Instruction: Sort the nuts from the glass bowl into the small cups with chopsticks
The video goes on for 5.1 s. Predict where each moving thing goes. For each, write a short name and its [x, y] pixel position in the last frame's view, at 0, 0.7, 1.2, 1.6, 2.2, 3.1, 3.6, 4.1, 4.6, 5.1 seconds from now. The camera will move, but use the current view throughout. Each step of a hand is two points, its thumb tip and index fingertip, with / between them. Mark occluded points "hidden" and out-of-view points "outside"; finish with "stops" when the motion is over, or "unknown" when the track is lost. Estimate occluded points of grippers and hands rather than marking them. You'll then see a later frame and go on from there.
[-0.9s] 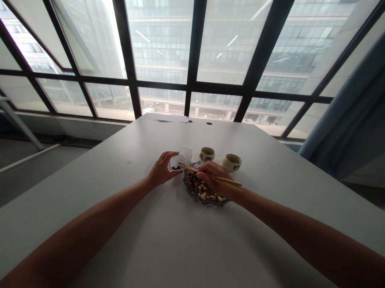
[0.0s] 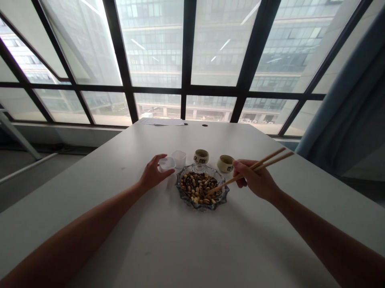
pair of wooden chopsticks: [248, 171] [246, 175] [250, 175] [241, 176] [233, 176] [237, 178] [235, 205] [251, 174] [277, 161] [260, 168]
right hand: [231, 160]/[234, 177] [230, 164]/[229, 175] [231, 163]/[231, 180] [228, 165]/[228, 179] [233, 163]/[233, 175] [239, 164]/[233, 176] [223, 209]/[222, 203] [249, 163]/[241, 173] [259, 146]/[256, 167] [241, 159]/[252, 176]

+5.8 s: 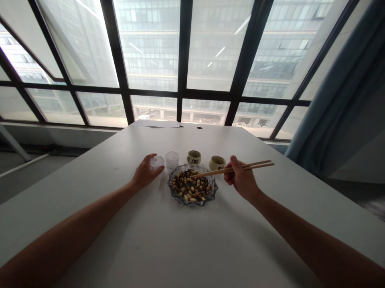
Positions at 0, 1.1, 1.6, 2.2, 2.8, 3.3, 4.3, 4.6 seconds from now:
pair of wooden chopsticks: [232, 170] [228, 176] [227, 177] [229, 180] [226, 201] [234, 172] [229, 175] [246, 165]
green ceramic cup with black characters: [194, 158] [194, 158] [194, 158] [194, 158] [194, 158] [194, 158] [201, 153] [196, 153]
left hand: [162, 166]/[156, 155] [159, 166]/[156, 153] [158, 163]/[150, 152] [169, 161]/[164, 146] [177, 159]/[185, 147] [188, 161]/[185, 145] [198, 162]/[206, 146] [199, 162]/[195, 148]
right hand: [232, 154]/[227, 168] [229, 164]/[223, 174] [228, 163]/[224, 175] [229, 169]/[221, 178] [215, 198]/[211, 199] [236, 160]/[225, 170] [217, 171]/[216, 170] [239, 154]/[230, 163]

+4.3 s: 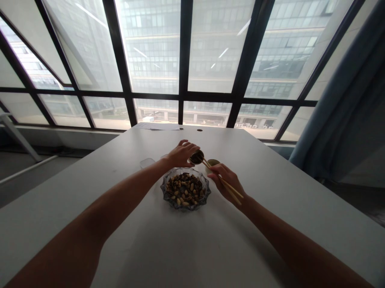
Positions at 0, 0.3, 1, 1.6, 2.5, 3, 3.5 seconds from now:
pair of wooden chopsticks: [221, 179] [238, 169] [217, 182] [230, 173] [228, 169] [222, 193] [228, 177]
small translucent plastic cup: [147, 164] [147, 164] [147, 164] [148, 164] [151, 165] [155, 169] [155, 168]
green ceramic cup with black characters: [196, 157] [192, 157] [188, 160] stops
left hand: [194, 165]/[202, 150] [196, 165]/[192, 152] [176, 155]/[172, 147] [156, 165]/[146, 155] [159, 169]/[150, 160] [162, 176]/[156, 162] [161, 175]/[156, 161]
right hand: [209, 175]/[209, 174] [230, 159]/[223, 167] [206, 173]/[207, 187] [212, 165]/[216, 178] [220, 156]/[218, 169] [207, 186]/[207, 189] [220, 164]/[215, 175]

